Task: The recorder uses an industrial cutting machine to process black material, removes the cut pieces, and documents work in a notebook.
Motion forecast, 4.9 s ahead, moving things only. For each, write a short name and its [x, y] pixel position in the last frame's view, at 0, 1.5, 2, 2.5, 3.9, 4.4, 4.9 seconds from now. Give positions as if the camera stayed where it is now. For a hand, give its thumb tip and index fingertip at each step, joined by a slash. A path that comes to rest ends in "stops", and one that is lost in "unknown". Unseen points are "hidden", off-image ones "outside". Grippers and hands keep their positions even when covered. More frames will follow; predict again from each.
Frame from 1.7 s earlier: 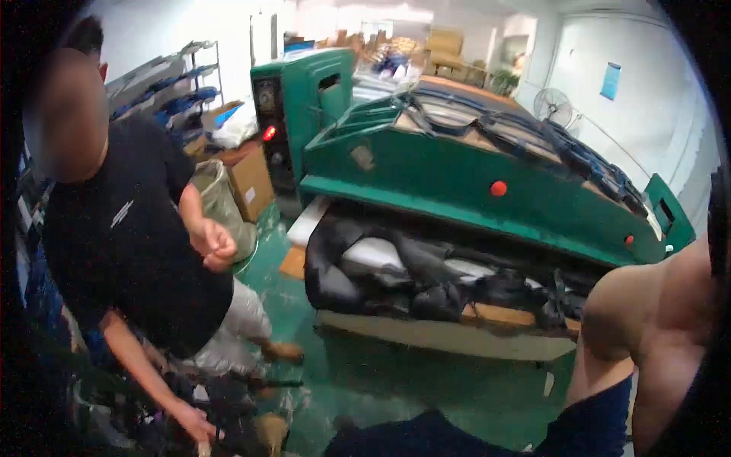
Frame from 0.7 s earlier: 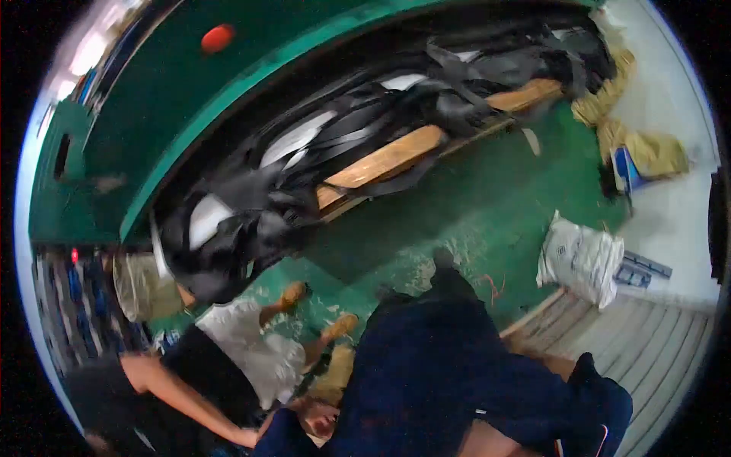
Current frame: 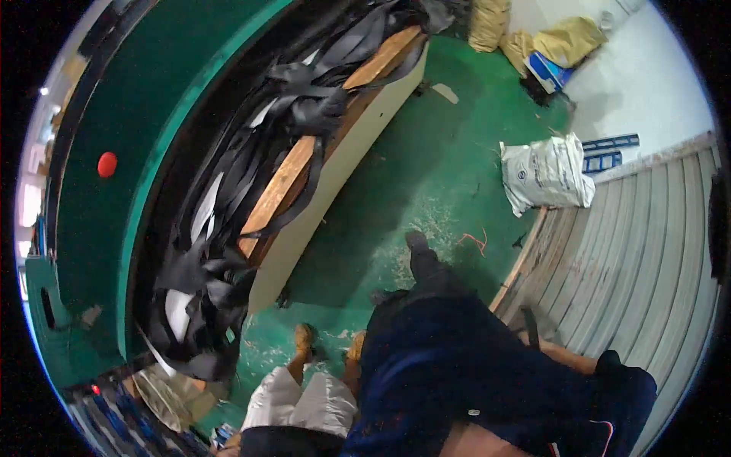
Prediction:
wooden sliding tray: [311, 137] [311, 137] [311, 137] [311, 137] [320, 123] [336, 125] [315, 134]
large layered black sheets: [251, 149] [251, 149] [251, 149] [251, 149] [251, 149] [251, 149] [278, 109]
left hand: [342, 341]/[338, 331] [366, 396]/[362, 397] [386, 328]/[383, 332] [378, 325]/[376, 341] [296, 211]/[286, 207] [279, 190]/[274, 204] [269, 182]/[265, 189]
right hand: [505, 333]/[505, 333] [444, 209]/[443, 221] [398, 261]/[397, 264] [387, 295]/[395, 298] [374, 86]/[368, 75] [353, 84]/[360, 83] [347, 78]/[357, 78]

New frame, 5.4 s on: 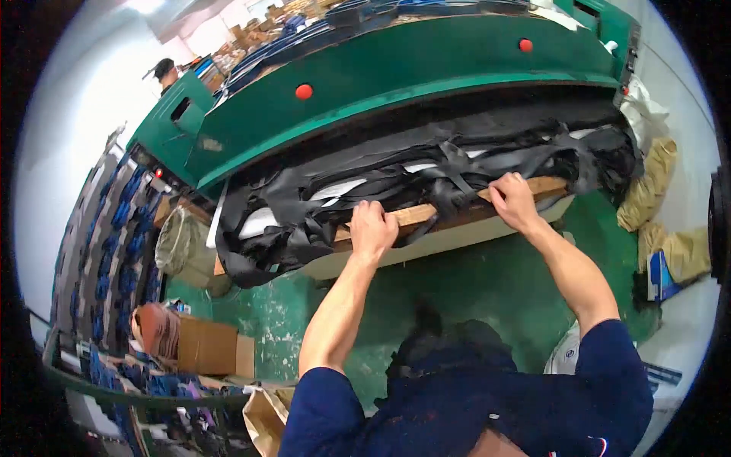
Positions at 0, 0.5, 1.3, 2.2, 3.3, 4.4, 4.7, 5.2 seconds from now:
wooden sliding tray: [445, 209] [457, 242] [417, 297] stops
large layered black sheets: [428, 160] [421, 174] [402, 189] stops
metal cutting die: hidden [267, 189] [267, 189] [268, 196] [262, 185] [281, 48] [280, 50] [285, 42]
left hand: [386, 213]/[380, 215] [397, 247]/[391, 250] [275, 232]/[246, 217] [278, 235]/[241, 220] [281, 233]/[234, 221] [280, 238]/[261, 230] [280, 238]/[262, 230] [314, 268]/[311, 247]
right hand: [493, 189]/[494, 189] [510, 218]/[509, 213] [311, 200]/[303, 187] [285, 201]/[287, 196] [276, 193]/[278, 186] [285, 46]/[292, 38] [278, 40]/[288, 32] [244, 247]/[258, 232]

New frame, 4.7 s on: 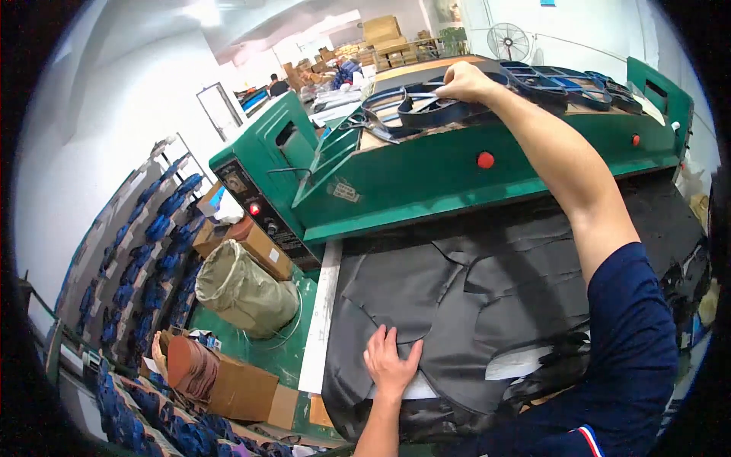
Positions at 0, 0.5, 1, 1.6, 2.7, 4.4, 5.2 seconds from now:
left hand: [418, 342]/[393, 330] [492, 390]/[495, 371] [511, 435]/[529, 406] [558, 392]/[562, 371] [615, 358]/[617, 335] [602, 329]/[595, 317] [404, 357]/[392, 350]
right hand: [441, 92]/[449, 85] [428, 381]/[448, 363] [470, 411]/[491, 394] [549, 385]/[563, 366] [620, 328]/[624, 320] [575, 366]/[574, 355] [528, 364]/[510, 350]

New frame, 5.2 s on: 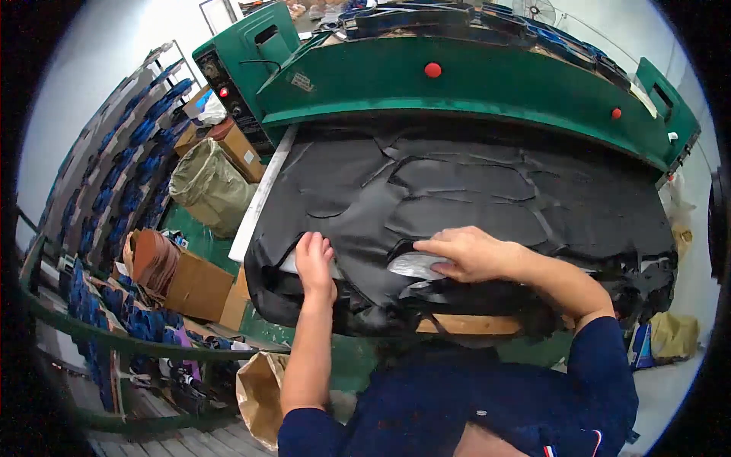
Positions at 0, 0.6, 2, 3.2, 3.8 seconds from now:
large layered black sheets: [463, 211] [471, 218] [459, 204] [427, 199] [434, 200]
left hand: [319, 233]/[314, 230] [285, 186]/[272, 181] [307, 170]/[305, 178] [289, 154]/[303, 159] [321, 159]/[331, 172]
right hand: [437, 271]/[418, 248] [385, 253]/[371, 235] [318, 198]/[314, 186] [315, 182]/[324, 156] [322, 178]/[335, 161]

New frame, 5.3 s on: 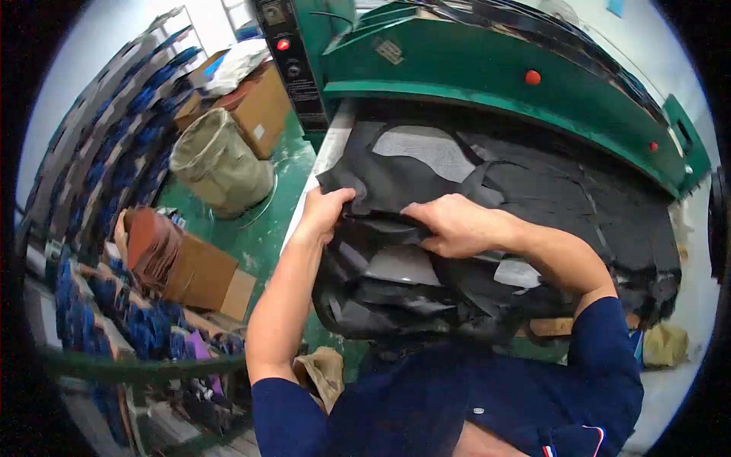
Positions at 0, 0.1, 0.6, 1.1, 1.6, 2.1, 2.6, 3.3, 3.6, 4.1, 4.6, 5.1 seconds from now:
stack of black cut pieces: [391, 192] [380, 186] [393, 225] [370, 276] [313, 403] [305, 425] [305, 410] [311, 391] [311, 391] hidden hidden hidden
brown paper sack: [320, 377] [320, 377] [320, 377] [320, 377] [320, 377] [331, 392] [305, 393] [311, 400] [307, 405] [321, 393] stops
left hand: [350, 189]/[348, 183] [354, 189]/[349, 184] [366, 246]/[363, 242] [292, 306]/[293, 299] [301, 426]/[307, 420] [364, 417]/[361, 415] [347, 426]/[346, 424] [352, 426]/[347, 421] [340, 421]/[340, 418] [450, 378]/[451, 372] [557, 312]/[565, 309] [549, 306]/[553, 302]
right hand: [427, 242]/[414, 220] [438, 225]/[424, 201] [476, 264]/[446, 256] [476, 258]/[404, 218] [305, 407]/[287, 410] [292, 429]/[283, 427] [299, 411]/[293, 411] [319, 418]/[305, 412] [338, 411]/[330, 405] [493, 393]/[478, 384] [641, 264]/[637, 254] [682, 178]/[676, 177]

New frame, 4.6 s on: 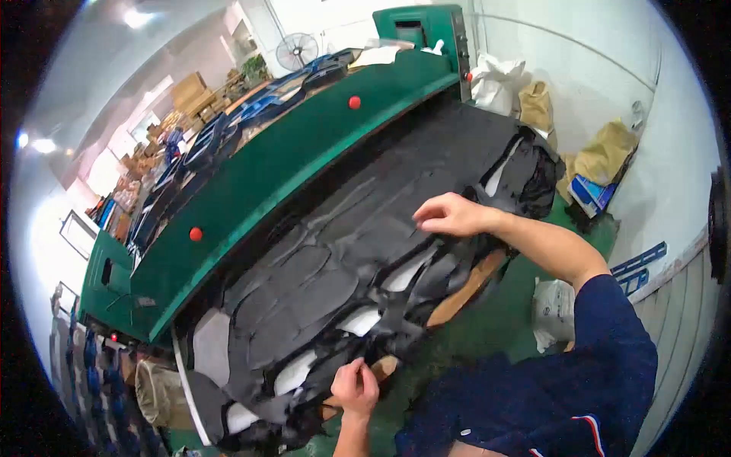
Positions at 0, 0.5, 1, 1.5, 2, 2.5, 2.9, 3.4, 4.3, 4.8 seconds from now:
spiral notebook: [377, 56] [377, 56] [383, 54] [407, 182] [409, 213] [389, 203] [391, 211] stops
blue pen: hidden hidden hidden [368, 175] [356, 210] [376, 186] [371, 187] [361, 160] [419, 164] [423, 180]
left hand: [362, 367]/[361, 362] [352, 367]/[351, 362] [381, 296]/[380, 280] [448, 214]/[433, 186] [437, 222]/[431, 211] [362, 245]/[333, 243] [364, 257]/[345, 249] [372, 257]/[352, 242] [425, 225]/[422, 215] [435, 227]/[424, 212]
right hand: [423, 227]/[415, 221] [418, 74]/[415, 80] [390, 53]/[385, 50] [441, 183]/[431, 182] [435, 193]/[432, 209] [426, 180]/[419, 181] [405, 179]/[398, 171] [377, 181]/[374, 175] [401, 183]/[403, 180] [406, 198]/[411, 196]

